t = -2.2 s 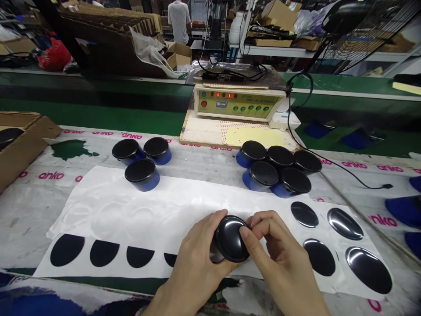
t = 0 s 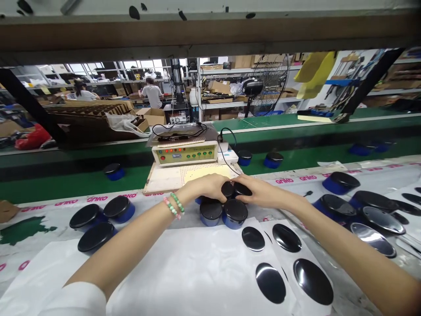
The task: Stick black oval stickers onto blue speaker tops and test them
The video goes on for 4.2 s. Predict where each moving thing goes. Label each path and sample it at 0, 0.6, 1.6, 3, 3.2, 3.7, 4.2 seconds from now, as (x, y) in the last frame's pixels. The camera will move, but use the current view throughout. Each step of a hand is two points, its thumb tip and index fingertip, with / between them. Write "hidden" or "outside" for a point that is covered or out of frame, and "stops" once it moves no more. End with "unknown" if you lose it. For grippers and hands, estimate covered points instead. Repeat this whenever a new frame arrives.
blue speaker with black top: (226, 190) (202, 187) (149, 225) (129, 214) stops
blue speaker with black top: (210, 212) (210, 212) (210, 212) (207, 211) (213, 201) (220, 212) hidden
left hand: (229, 193)/(229, 187) (210, 180)/(207, 172) (144, 225)/(155, 204) (132, 219)/(142, 202) (179, 211)/(187, 188) (182, 212)/(191, 194) (152, 184)/(160, 175)
right hand: (238, 197)/(229, 184) (230, 192)/(225, 181) (209, 212)/(207, 197) (202, 219)/(201, 196) (212, 199)/(206, 184) (229, 205)/(218, 192) unknown

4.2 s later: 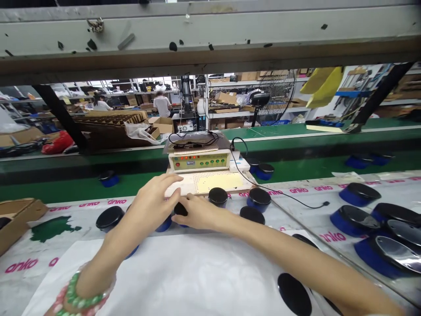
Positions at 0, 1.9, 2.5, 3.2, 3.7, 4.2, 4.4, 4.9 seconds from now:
blue speaker with black top: (163, 223) (160, 221) (225, 287) (219, 276) (213, 278) stops
black oval sticker: (294, 294) (294, 294) (295, 305) (254, 289) (225, 278) (222, 280) stops
left hand: (178, 188)/(182, 180) (171, 232)/(171, 208) (227, 307)/(226, 262) (227, 301)/(211, 243) (229, 307)/(210, 255) (230, 307)/(211, 255) (230, 303)/(211, 254) (229, 300)/(211, 254)

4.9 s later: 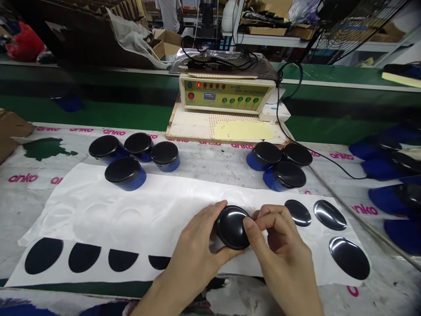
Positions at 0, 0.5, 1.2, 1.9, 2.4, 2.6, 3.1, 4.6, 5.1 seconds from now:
blue speaker with black top: (232, 228) (236, 230) (157, 101) (146, 103) stops
blue speaker with black top: (165, 156) (165, 156) (165, 156) (232, 225) (244, 222) (243, 220) (243, 220) (212, 151) (127, 74)
black oval sticker: (234, 226) (237, 228) (157, 95) hidden hidden hidden hidden hidden hidden
black oval sticker: (297, 212) (297, 212) (297, 212) (313, 228) (277, 227) (258, 227) (246, 220) (205, 150) hidden
left hand: (239, 244)/(225, 203) (237, 245)/(244, 209) (170, 104)/(166, 99) (227, 235)/(249, 200) (245, 245)/(239, 200) (248, 245)/(244, 202) (248, 245)/(243, 200) (207, 167)/(204, 140) (223, 111)/(224, 98)
right hand: (248, 218)/(252, 234) (252, 218)/(259, 235) (319, 226)/(286, 217) (322, 228)/(300, 228) unknown

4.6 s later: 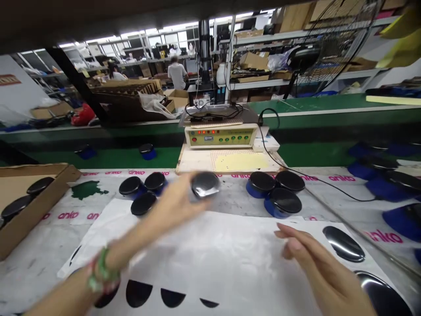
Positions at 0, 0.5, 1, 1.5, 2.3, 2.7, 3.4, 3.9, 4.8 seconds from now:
blue speaker with black top: (205, 187) (155, 148) stops
blue speaker with black top: (261, 184) (261, 184) (255, 184) (245, 212) (242, 244) (266, 232) (259, 225) (213, 217) (207, 211)
left hand: (208, 198)/(204, 175) (217, 153)/(217, 143) (266, 196)/(261, 174) (234, 218)/(246, 193) (262, 290)/(242, 216) (252, 275)/(234, 211) (220, 224)/(225, 219) (221, 234)/(215, 196) (211, 224)/(205, 197)
right hand: (290, 240)/(279, 226) (276, 207)/(278, 183) (289, 213)/(279, 194) (245, 233)/(246, 189) (245, 212)/(230, 215) (267, 204)/(242, 202) (268, 201)/(253, 200) (220, 196)/(209, 188) unknown

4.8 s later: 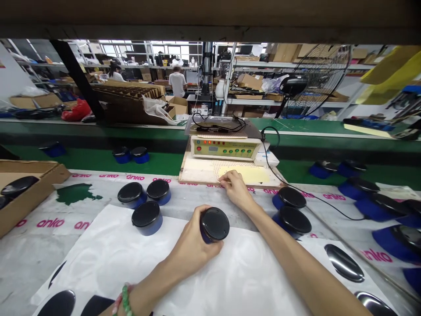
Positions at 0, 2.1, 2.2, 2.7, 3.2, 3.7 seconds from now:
blue speaker with black top: (289, 199) (286, 197) (285, 196) (272, 196) (276, 197) (276, 197)
blue speaker with black top: (293, 222) (293, 222) (293, 222) (293, 222) (284, 219) (256, 206)
left hand: (220, 241)/(213, 211) (145, 144)/(142, 143) (145, 144)/(142, 143) (278, 239)/(270, 234) (210, 219)/(208, 205) (136, 260)/(99, 242)

